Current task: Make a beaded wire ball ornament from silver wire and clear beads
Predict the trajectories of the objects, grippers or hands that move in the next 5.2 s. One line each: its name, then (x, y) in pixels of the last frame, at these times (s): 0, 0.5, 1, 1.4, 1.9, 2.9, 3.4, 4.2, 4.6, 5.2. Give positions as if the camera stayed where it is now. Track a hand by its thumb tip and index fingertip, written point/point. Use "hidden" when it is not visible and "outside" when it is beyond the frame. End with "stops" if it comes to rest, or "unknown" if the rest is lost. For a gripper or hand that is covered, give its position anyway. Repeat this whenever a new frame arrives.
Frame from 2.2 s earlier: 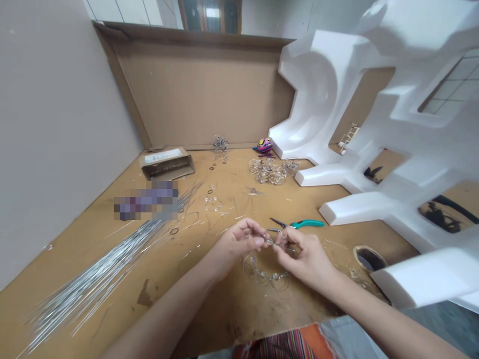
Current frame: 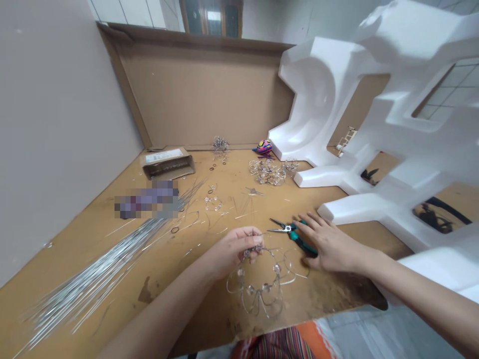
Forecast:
beaded silver wire ornament: (261, 280) (259, 274) (258, 279) (259, 276) (260, 277) (263, 262) (266, 258) (265, 252) stops
teal-handled needle-nose pliers: (293, 229) (305, 235) (306, 246) (305, 252) (308, 258) (312, 258) (313, 255) (310, 245) (304, 244) (303, 242)
left hand: (266, 239)/(261, 246) (263, 243)/(261, 248) (263, 247)/(263, 250) (266, 248)/(264, 251) (266, 248)/(263, 252) (261, 230)/(259, 232) (261, 235)/(258, 234) (267, 235)/(257, 233) (265, 230)/(259, 235) (264, 231)/(259, 233)
right hand: (308, 258)/(293, 223) (321, 245)/(308, 239) (331, 254)/(313, 243) (330, 261)/(315, 251) (336, 267)/(321, 261) (338, 273)/(331, 271) (332, 269)/(322, 265) (325, 257)/(316, 240) (320, 255)/(313, 238) (317, 249)/(310, 232)

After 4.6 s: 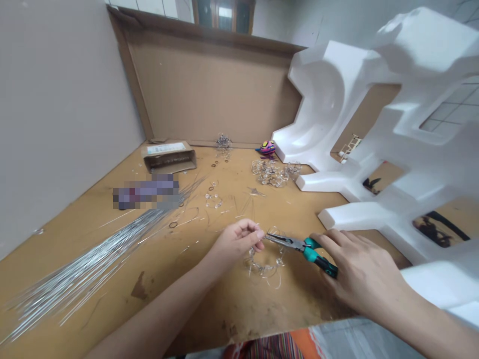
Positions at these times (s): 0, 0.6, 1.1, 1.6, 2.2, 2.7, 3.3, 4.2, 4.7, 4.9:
beaded silver wire ornament: (266, 257) (266, 256) (268, 257) (264, 253) (264, 250) (262, 251) (260, 245) (259, 245) (263, 249) (263, 248)
teal-handled needle-nose pliers: (306, 248) (305, 246) (315, 241) (304, 246) (299, 246) stops
left hand: (268, 232)/(261, 236) (267, 232)/(261, 234) (265, 235)/(258, 233) (264, 229)/(259, 233) (262, 225)/(260, 232) (260, 224)/(259, 232) (263, 231)/(261, 229) (262, 229)/(264, 229) (262, 226)/(263, 226) (261, 226)/(263, 225)
right hand: (321, 261)/(315, 243) (318, 255)/(312, 237) (326, 254)/(320, 236) (320, 259)/(312, 241) (317, 260)/(310, 246) (312, 258)/(305, 245) (313, 260)/(305, 247) (306, 264)/(299, 251) (305, 257)/(302, 243) (307, 255)/(305, 241)

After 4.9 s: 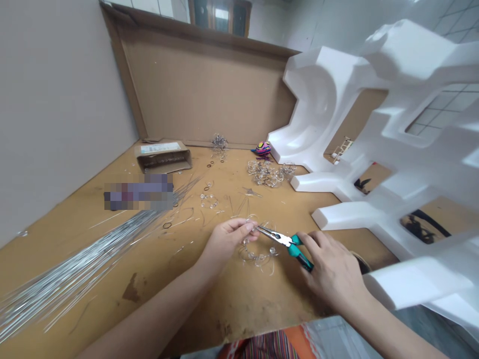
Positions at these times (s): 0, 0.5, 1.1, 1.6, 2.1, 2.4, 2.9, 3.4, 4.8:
beaded silver wire ornament: (257, 247) (259, 248) (259, 249) (269, 250) (268, 250) (268, 253) (265, 253) (261, 250) (253, 247)
teal-handled needle-nose pliers: (291, 243) (296, 243) (298, 240) (300, 243) (300, 243) (298, 247) (297, 247) (293, 249) (288, 222)
left hand: (256, 225)/(258, 225) (257, 225)/(260, 227) (258, 227)/(260, 227) (261, 232)/(261, 230) (259, 227)/(261, 238) (257, 227)/(257, 241) (256, 228)/(255, 243) (253, 225)/(251, 240) (245, 219)/(249, 227)
right hand: (301, 254)/(299, 240) (313, 246)/(304, 237) (309, 248)/(304, 233) (312, 254)/(307, 240) (312, 253)/(306, 240) (312, 255)/(304, 239) (308, 253)/(304, 240) (309, 262)/(300, 243) (256, 227)/(251, 228)

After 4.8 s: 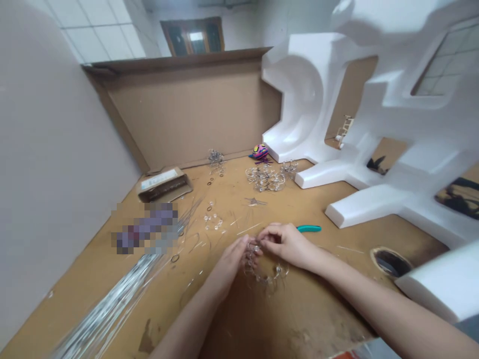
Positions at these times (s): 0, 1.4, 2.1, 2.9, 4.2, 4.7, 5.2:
beaded silver wire ornament: (263, 266) (275, 270) (269, 265) (275, 261) (273, 265) (271, 266) (270, 269)
left hand: (249, 236)/(257, 243) (259, 269)/(269, 246) (263, 265)/(266, 241) (266, 272)/(267, 238) unknown
right hand: (263, 242)/(258, 244) (265, 247)/(268, 252) (272, 276)/(259, 259) (279, 221)/(276, 223) (277, 248)/(264, 242) (281, 229)/(274, 228) (287, 260)/(292, 265)

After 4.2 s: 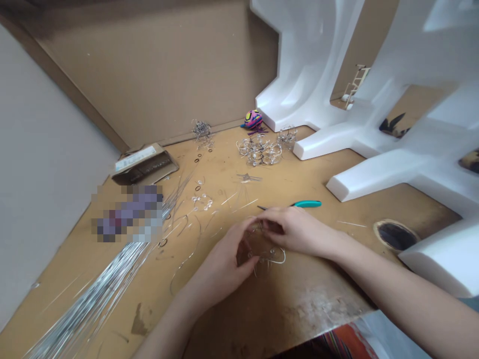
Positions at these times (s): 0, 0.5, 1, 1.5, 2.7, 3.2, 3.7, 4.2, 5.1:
beaded silver wire ornament: (266, 248) (263, 248) (262, 253) (262, 251) (257, 243) (262, 242) (257, 249) (253, 254) (253, 254)
right hand: (271, 229)/(256, 224) (276, 208)/(268, 207) (282, 241)/(287, 245) (276, 230)/(272, 233) (274, 235)/(253, 218) (276, 234)/(257, 224) (278, 231)/(258, 224) (263, 197)/(263, 200) (256, 209)/(253, 213)

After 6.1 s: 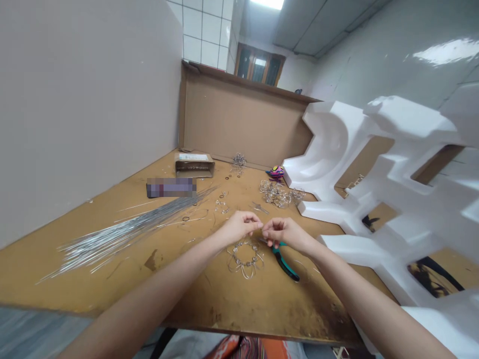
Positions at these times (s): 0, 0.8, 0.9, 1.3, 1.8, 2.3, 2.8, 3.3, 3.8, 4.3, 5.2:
teal-handled needle-nose pliers: (275, 249) (287, 235) (291, 237) (290, 233) (289, 235) (290, 247) (299, 247) (300, 237) (286, 240) (285, 240) (284, 253)
short silver wire piece: (263, 227) (255, 224) (255, 225) (255, 226) (255, 229) (260, 239) (259, 240) (255, 228) (255, 228) (255, 229) (258, 241)
left hand: (265, 225)/(261, 228) (255, 221)/(251, 225) (255, 222)/(251, 226) (256, 224)/(251, 228) (257, 227)/(252, 231) (262, 234)/(259, 238) (261, 240)/(256, 243) (260, 233)/(250, 237) (260, 232)/(250, 236) (260, 232)/(249, 236) (257, 237)/(248, 243)
right hand: (263, 233)/(265, 234) (292, 242)/(291, 233) (296, 240)/(293, 230) (295, 231)/(293, 222) (297, 231)/(292, 225) (305, 256)/(302, 254) (317, 254)/(312, 255) (305, 237)/(299, 224) (300, 234)/(288, 226) (298, 234)/(287, 226) (298, 266)/(289, 259)

